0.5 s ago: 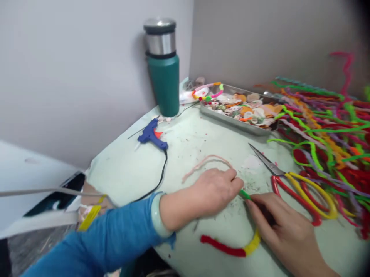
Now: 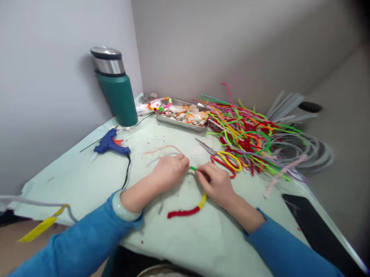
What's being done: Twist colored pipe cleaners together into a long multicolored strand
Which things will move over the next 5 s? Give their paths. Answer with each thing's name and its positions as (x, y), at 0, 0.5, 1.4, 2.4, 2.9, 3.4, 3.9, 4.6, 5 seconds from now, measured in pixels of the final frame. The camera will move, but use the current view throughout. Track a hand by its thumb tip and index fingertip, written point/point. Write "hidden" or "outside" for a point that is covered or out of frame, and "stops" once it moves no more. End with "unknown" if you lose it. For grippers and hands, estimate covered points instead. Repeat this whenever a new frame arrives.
red, yellow and green pipe cleaner strand: (203, 200) (217, 201) (222, 204) (214, 205) (214, 198) (214, 203) stops
pale pink pipe cleaner: (165, 147) (171, 154) (172, 156) (169, 156) (195, 145) (195, 156) (197, 159) stops
left hand: (188, 167)/(185, 168) (205, 169)/(195, 174) (205, 172)/(196, 179) (200, 172)/(196, 175) (201, 164)/(198, 169) (207, 173)/(200, 171) (206, 174)/(197, 176) (203, 166)/(195, 172) (205, 166)/(194, 171)
right hand: (199, 173)/(198, 174) (208, 171)/(205, 171) (208, 173)/(204, 172) (208, 176)/(205, 173) (205, 164)/(200, 161) (205, 169)/(200, 167) (205, 169)/(199, 168) (202, 172)/(199, 168) (201, 170)/(200, 168)

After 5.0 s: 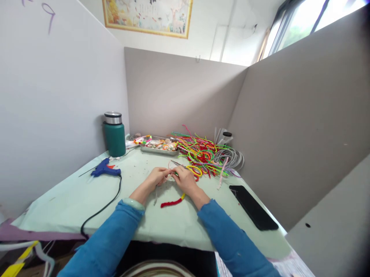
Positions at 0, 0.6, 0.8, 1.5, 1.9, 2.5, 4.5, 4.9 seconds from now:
pale pink pipe cleaner: (169, 166) (169, 174) (167, 175) (153, 167) (153, 167) (151, 169) (154, 176) (159, 174)

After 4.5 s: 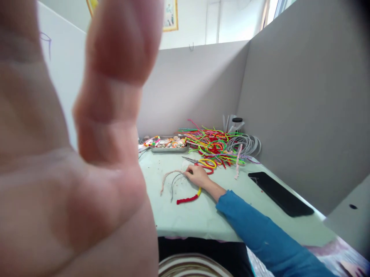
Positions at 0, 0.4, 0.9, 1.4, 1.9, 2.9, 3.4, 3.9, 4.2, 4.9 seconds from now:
pale pink pipe cleaner: (167, 175) (172, 172) (182, 171) (182, 171) (183, 171) (181, 170) (184, 177) (182, 172) stops

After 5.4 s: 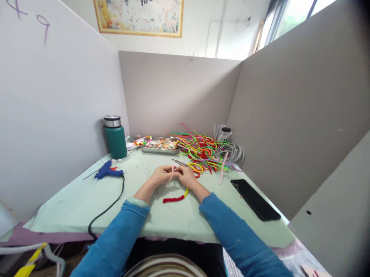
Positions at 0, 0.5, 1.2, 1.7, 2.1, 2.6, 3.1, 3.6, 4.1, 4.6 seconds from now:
pale pink pipe cleaner: (172, 174) (156, 166) (156, 167) (168, 172) (170, 173) (170, 174) (168, 172) stops
left hand: (178, 173)/(177, 170) (171, 171)/(174, 168) (173, 171)/(172, 177) (174, 172)/(172, 176) (172, 176)/(174, 176) (175, 174)/(173, 172) (171, 167)/(171, 174) (172, 168)/(169, 177) (172, 164)/(171, 171) (171, 163)/(174, 169)

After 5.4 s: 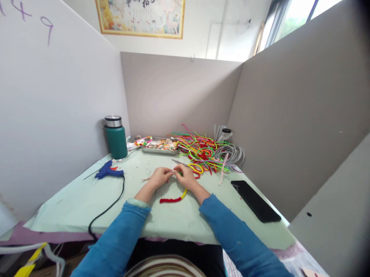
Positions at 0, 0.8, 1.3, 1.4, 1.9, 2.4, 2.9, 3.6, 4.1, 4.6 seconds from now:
pale pink pipe cleaner: (162, 174) (162, 172) (170, 174) (170, 174) (170, 173) (170, 173) (170, 173) (170, 170) (170, 169) (154, 168)
left hand: (174, 173)/(174, 177) (174, 173)/(174, 178) (173, 175)/(174, 174) (174, 175)/(174, 174) (173, 170)/(172, 177) (175, 171)/(171, 180) (175, 171)/(172, 170) (173, 165)/(173, 169) (173, 167)/(172, 169) (173, 170)/(170, 176)

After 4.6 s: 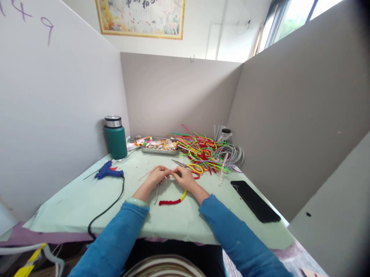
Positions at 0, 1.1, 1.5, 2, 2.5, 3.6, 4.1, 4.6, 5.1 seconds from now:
pale pink pipe cleaner: (154, 168) (170, 170) (170, 171) (171, 171) (170, 174) (171, 172) (169, 170) (165, 167) (162, 172)
left hand: (173, 171)/(170, 176) (173, 172)/(174, 170) (173, 170)/(173, 174) (175, 170)/(171, 175) (173, 170)/(173, 174) (174, 175)/(174, 169) (171, 168)/(171, 170) (168, 164)/(167, 165) (165, 160)/(166, 158)

